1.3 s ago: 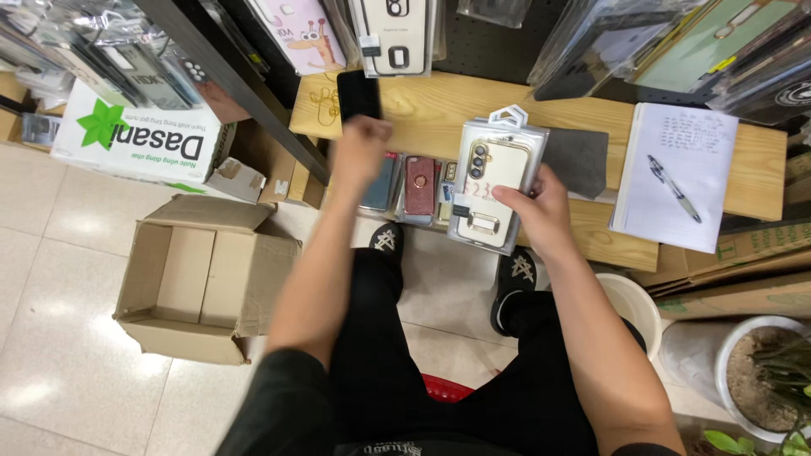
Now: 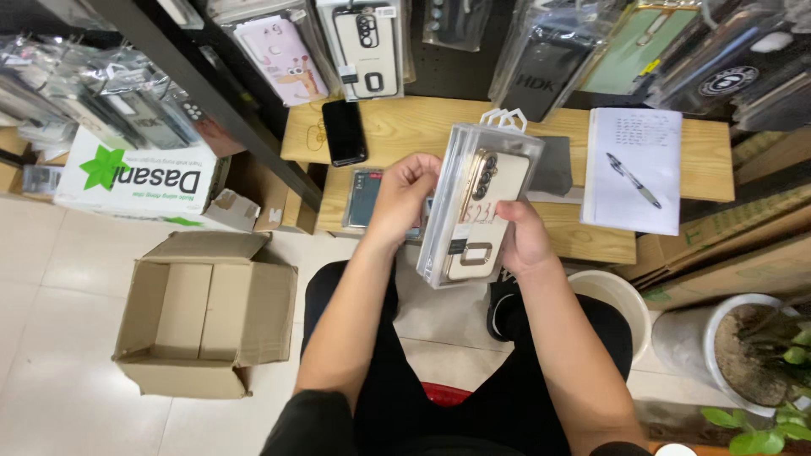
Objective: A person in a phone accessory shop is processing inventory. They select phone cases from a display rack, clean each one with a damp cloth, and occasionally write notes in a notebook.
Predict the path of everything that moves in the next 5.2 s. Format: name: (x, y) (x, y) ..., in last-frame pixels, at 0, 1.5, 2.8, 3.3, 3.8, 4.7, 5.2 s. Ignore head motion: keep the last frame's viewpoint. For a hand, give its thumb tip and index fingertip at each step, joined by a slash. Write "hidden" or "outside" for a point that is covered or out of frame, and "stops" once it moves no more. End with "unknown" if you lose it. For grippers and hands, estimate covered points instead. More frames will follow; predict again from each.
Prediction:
stack of boxed white phone cases: (479, 205) (489, 264) (458, 191) (433, 179) (472, 197) (462, 192) (431, 133)
open brown cardboard box: (200, 314) (200, 314) (200, 314) (200, 314) (200, 314) (221, 318) (234, 313)
left hand: (438, 187)/(445, 179) (446, 216)/(450, 190) (448, 190)/(453, 180) (421, 172)/(423, 166) (366, 225)/(358, 206) (271, 356)/(274, 356) (287, 329)/(273, 317)
right hand: (494, 209)/(483, 184) (507, 274)/(484, 237) (496, 205)/(525, 166) (498, 207)/(491, 189) (490, 218)/(494, 186) (480, 210)/(488, 195) (461, 175)/(473, 149)

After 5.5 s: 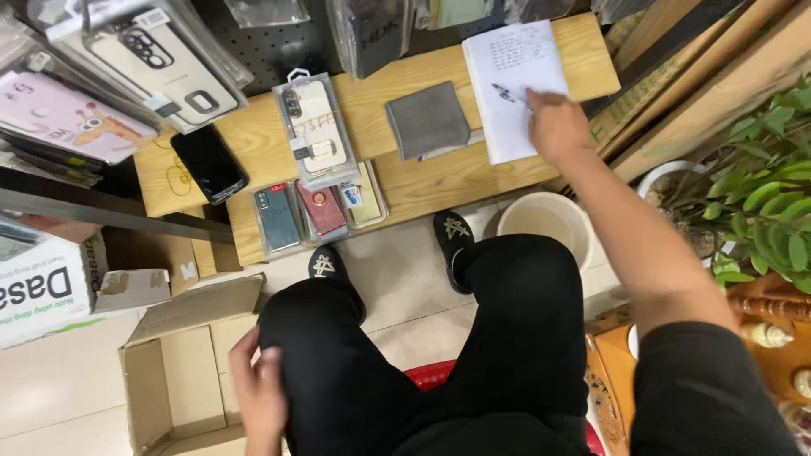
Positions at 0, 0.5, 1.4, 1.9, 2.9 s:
white lined notebook: (517, 91) (533, 99) (418, 239) (395, 181) (396, 194)
clear ballpoint pen with black grip: (517, 99) (600, 115) (535, 254) (462, 137) (493, 136)
left hand: (271, 358)/(257, 336) (334, 354)/(293, 327) (393, 284)/(363, 250) (377, 215)/(348, 184) (378, 218)/(354, 188)
right hand: (533, 120)/(524, 92) (582, 117)/(587, 128) (480, 299)/(491, 284) (418, 172)/(425, 167) (449, 152)/(450, 153)

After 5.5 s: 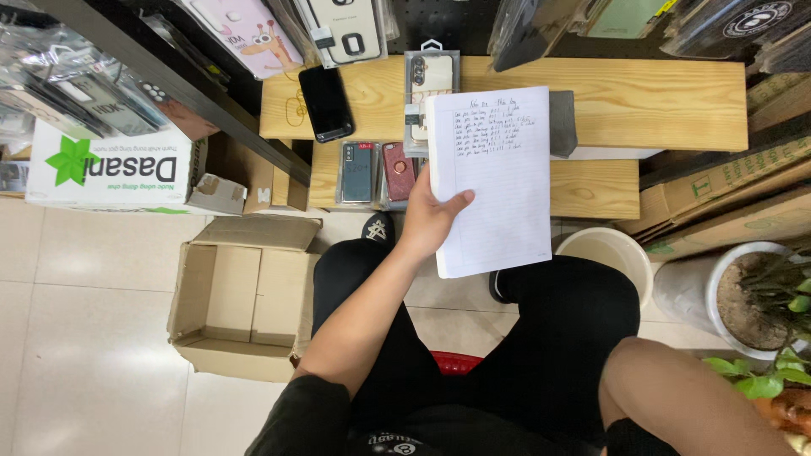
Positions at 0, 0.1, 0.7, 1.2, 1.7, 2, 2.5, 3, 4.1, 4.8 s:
white lined notebook: (490, 181) (490, 178) (492, 182) (499, 189) (501, 191) (519, 208) (513, 199) (520, 205) (516, 205) (515, 201)
clear ballpoint pen with black grip: hidden hidden (640, 192) (637, 181) (641, 182) (633, 187) (548, 209) (543, 218) (543, 214) (555, 209)
left hand: (476, 196)/(460, 168) (473, 197)/(458, 166) (473, 200)/(458, 163) (488, 206)/(476, 175) (488, 207)/(475, 173) (497, 223)/(488, 187) (494, 216)/(483, 183) (495, 222)/(485, 191) (493, 222)/(483, 193) (492, 218)/(482, 186)

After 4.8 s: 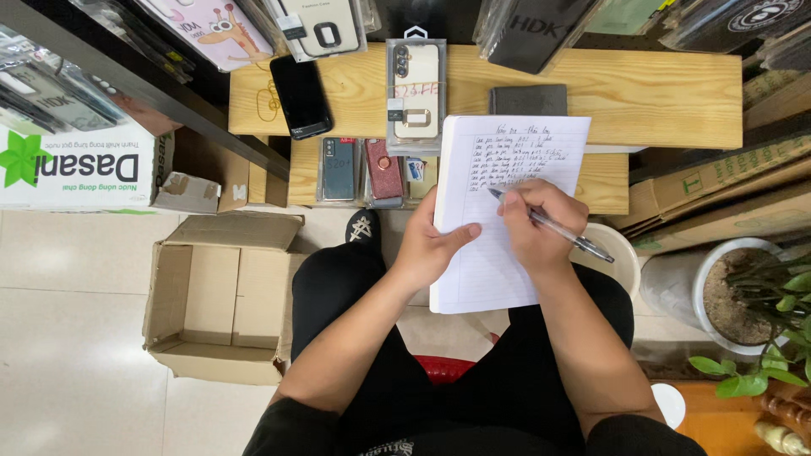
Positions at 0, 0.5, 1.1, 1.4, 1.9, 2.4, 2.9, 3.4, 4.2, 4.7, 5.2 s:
clear ballpoint pen with black grip: (551, 224) (560, 222) (536, 226) (532, 226) (535, 228) (535, 229) (543, 229) (542, 223) (543, 226) (546, 228) (566, 223)
right hand: (507, 192)/(513, 220) (518, 194)/(523, 203) (493, 195)/(503, 210) (492, 195)/(500, 210) (494, 192)/(502, 214) (499, 191)/(506, 217) (506, 191)/(513, 215) (503, 191)/(510, 216) (503, 192)/(512, 221) (509, 191)/(518, 222) (525, 190)/(528, 211)

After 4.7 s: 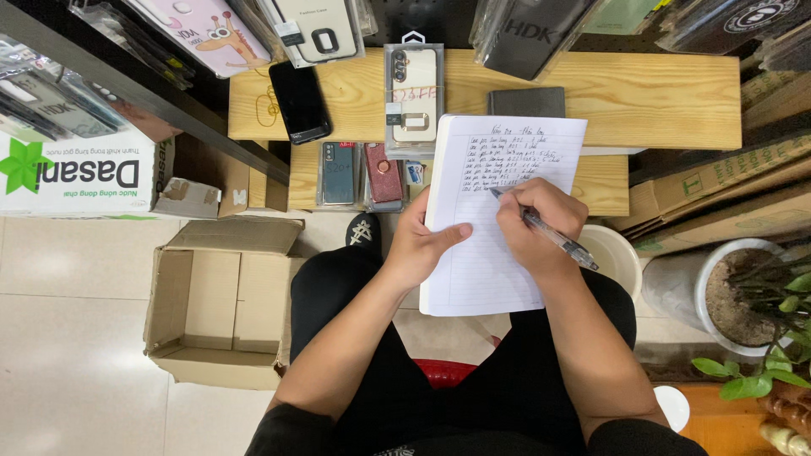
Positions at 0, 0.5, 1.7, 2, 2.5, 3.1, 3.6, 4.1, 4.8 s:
white lined notebook: (501, 215) (500, 213) (494, 213) (495, 212) (498, 215) (500, 219) (499, 210) (499, 211) (486, 203)
clear ballpoint pen with black grip: (544, 229) (564, 224) (542, 224) (550, 227) (550, 227) (554, 233) (554, 223) (569, 215) (564, 214)
right hand: (506, 192)/(516, 223) (522, 192)/(526, 212) (504, 187)/(511, 212) (511, 186)/(519, 215) (509, 192)/(516, 212) (513, 195)/(521, 223) (516, 186)/(526, 218) (527, 182)/(534, 208) (521, 185)/(531, 197)

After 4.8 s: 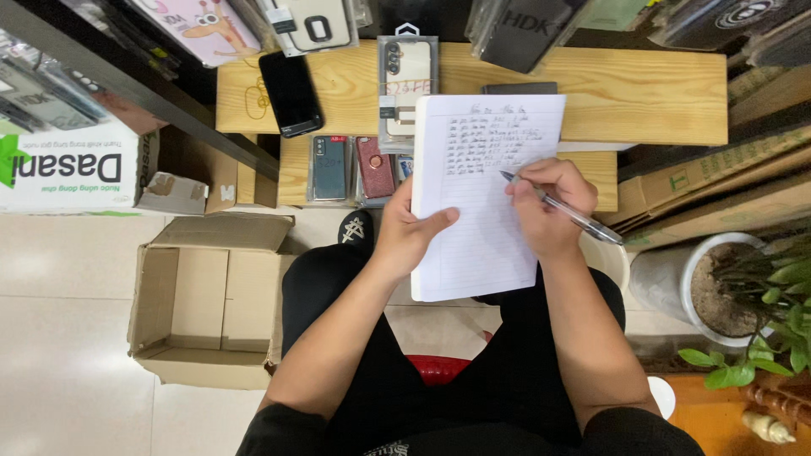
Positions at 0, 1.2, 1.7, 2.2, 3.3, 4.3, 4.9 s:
right hand: (519, 178)/(528, 190) (510, 175)/(519, 202) (515, 175)/(524, 206) (521, 175)/(528, 206) (523, 175)/(530, 205) (532, 174)/(539, 203) (533, 177)/(538, 198)

